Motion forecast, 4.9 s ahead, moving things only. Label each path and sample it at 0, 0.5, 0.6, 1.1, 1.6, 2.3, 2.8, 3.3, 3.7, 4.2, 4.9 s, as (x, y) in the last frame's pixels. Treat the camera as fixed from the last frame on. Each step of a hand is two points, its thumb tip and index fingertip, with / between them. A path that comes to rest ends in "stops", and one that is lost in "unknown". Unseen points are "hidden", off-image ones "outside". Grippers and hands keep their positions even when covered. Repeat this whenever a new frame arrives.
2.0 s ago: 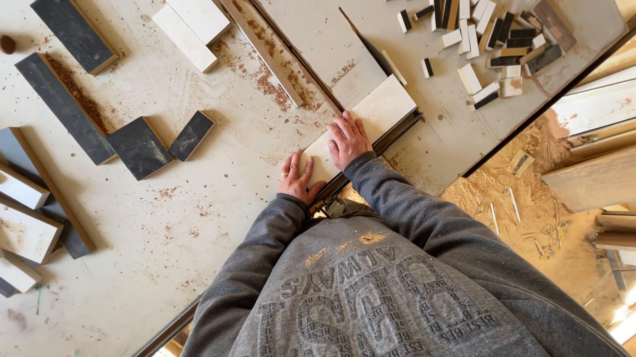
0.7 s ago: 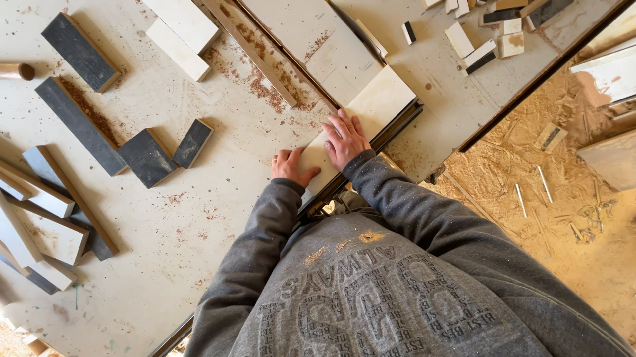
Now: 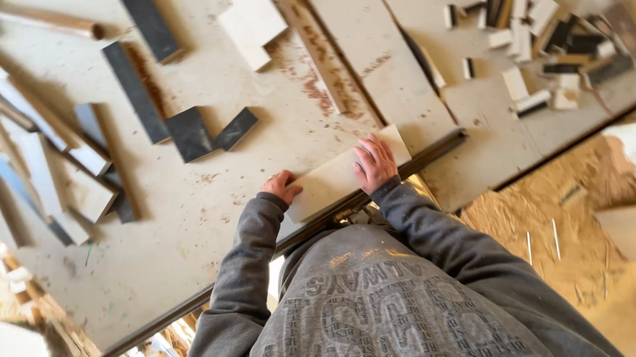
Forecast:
wide white board: (344, 174) (328, 190) (321, 190) (331, 167) (298, 181) (286, 191) (286, 191) (286, 191) (286, 191) (286, 191) (302, 187)
long thin white-faced wooden strip: (316, 57) (299, 57) (286, 55) (270, 108) (516, 140) (487, 31) (504, 8) (473, 50) (442, 91) (281, 89) (239, 52)
sliding saw table with dark metal fence: (204, 193) (188, 191) stops
left hand: (300, 186)/(293, 176) (295, 194)/(289, 189) (294, 192)/(289, 186) (312, 149)/(307, 134) (377, 200)/(375, 154) (310, 195)/(303, 177) (307, 196)/(300, 179) (303, 197)/(296, 181) (278, 191)/(263, 172) (284, 178)/(281, 173) (274, 171)/(260, 156)
right hand: (355, 164)/(356, 148) (328, 108)/(342, 96) (318, 113)/(330, 106) (322, 199)/(328, 184) (510, 120)/(526, 119) (518, 4)/outside outside unknown

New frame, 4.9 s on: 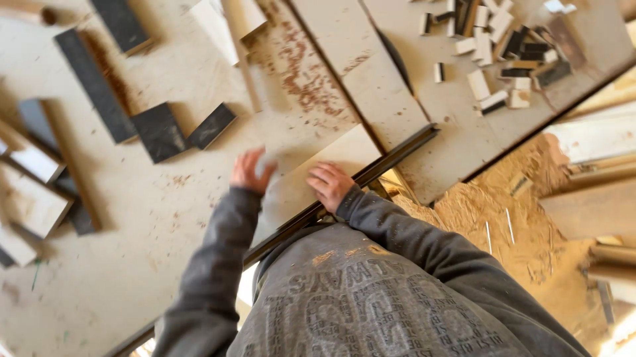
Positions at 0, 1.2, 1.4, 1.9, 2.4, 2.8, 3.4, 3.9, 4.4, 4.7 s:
wide white board: (318, 177) (392, 132) (400, 122) (391, 118) (391, 118) (389, 117) (386, 115) (385, 114) (380, 115) (379, 113)
sliding saw table with dark metal fence: (181, 185) (181, 185) (181, 185) (195, 180) (192, 176) (192, 176) (190, 175) (190, 175) (189, 167) (188, 163)
left hand: (274, 163)/(260, 147) (339, 183)/(322, 152) (346, 179)/(331, 148) (344, 177)/(330, 148) (342, 176)/(329, 146) (342, 175)/(329, 146) (342, 172)/(328, 144) (342, 171)/(328, 143) (339, 164)/(324, 136) (338, 159)/(322, 130)
right hand: (315, 190)/(308, 178) (367, 125)/(370, 119) (371, 118)/(375, 113) (352, 140)/(353, 123) (352, 139)/(354, 122) (353, 138)/(353, 121) (352, 138)/(352, 119) (351, 139)/(351, 117) (349, 130)/(348, 110) (347, 126)/(347, 107)

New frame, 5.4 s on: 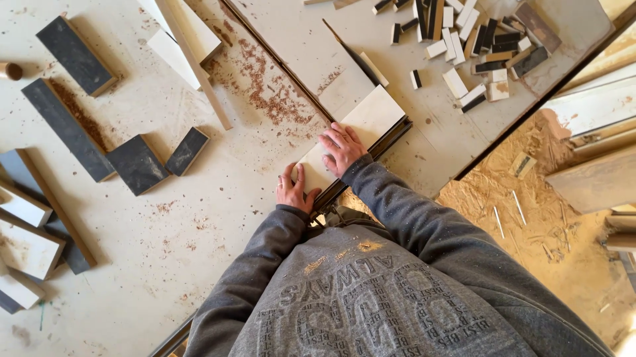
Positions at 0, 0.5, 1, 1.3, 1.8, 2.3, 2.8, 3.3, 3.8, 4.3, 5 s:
wide white board: (349, 142) (353, 138) (357, 131) (356, 131) (357, 130) (356, 130) (355, 129) (349, 128) (341, 107) (341, 106) (352, 135)
sliding saw table with dark metal fence: (165, 211) (165, 211) (165, 207) (164, 205) (163, 206) (163, 205) (162, 202) (162, 196) (158, 172) (158, 167) (166, 203)
left hand: (318, 191)/(300, 165) (322, 188)/(303, 162) (327, 183)/(306, 156) (327, 181)/(307, 155) (326, 182)/(307, 156) (325, 181)/(307, 156) (325, 179)/(305, 153) (322, 174)/(303, 149) (316, 152)/(297, 126) (315, 151)/(297, 124) (325, 182)/(307, 156)
right hand: (325, 157)/(321, 136) (326, 153)/(324, 132) (329, 148)/(326, 128) (329, 147)/(327, 128) (330, 147)/(328, 128) (330, 146)/(328, 128) (329, 144)/(327, 126) (325, 138)/(324, 121) (319, 117)/(318, 99) (318, 114)/(318, 97) (328, 146)/(326, 129)

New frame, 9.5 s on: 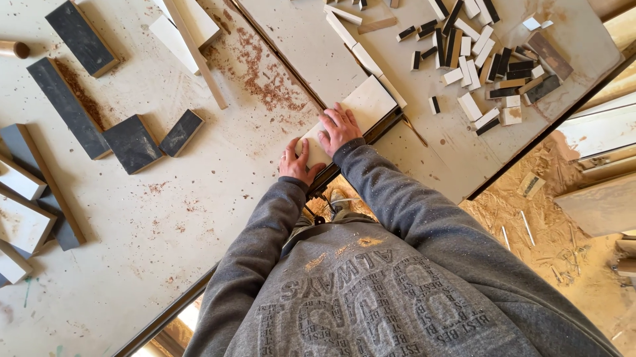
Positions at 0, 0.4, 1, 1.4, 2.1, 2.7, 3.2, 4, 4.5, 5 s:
sliding saw table with dark metal fence: (156, 192) (154, 195) (159, 207) stops

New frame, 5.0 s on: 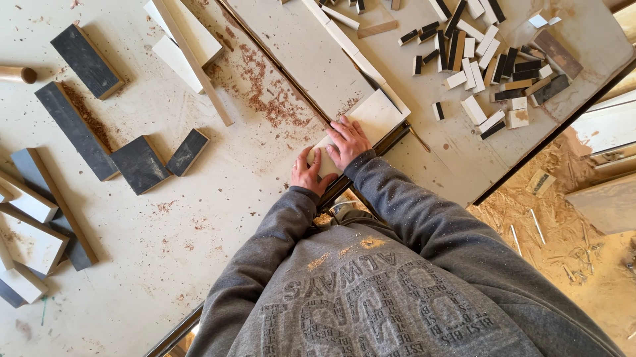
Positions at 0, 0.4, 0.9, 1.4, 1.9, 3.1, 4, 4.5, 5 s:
wide white board: (358, 131) (359, 130) (358, 129) (360, 137) (364, 151) (369, 142) stops
sliding saw table with dark metal fence: (165, 211) (165, 210) (166, 200) (166, 208) (172, 229) (167, 226) (166, 229) stops
left hand: (336, 178)/(317, 149) (336, 176)/(318, 148) (334, 173)/(318, 145) (334, 182)/(321, 154) (334, 198)/(325, 171) (335, 189)/(329, 164) stops
right hand: (328, 146)/(329, 128) (329, 144)/(329, 127) (328, 142)/(330, 125) (331, 149)/(333, 133) (335, 165)/(335, 148) stops

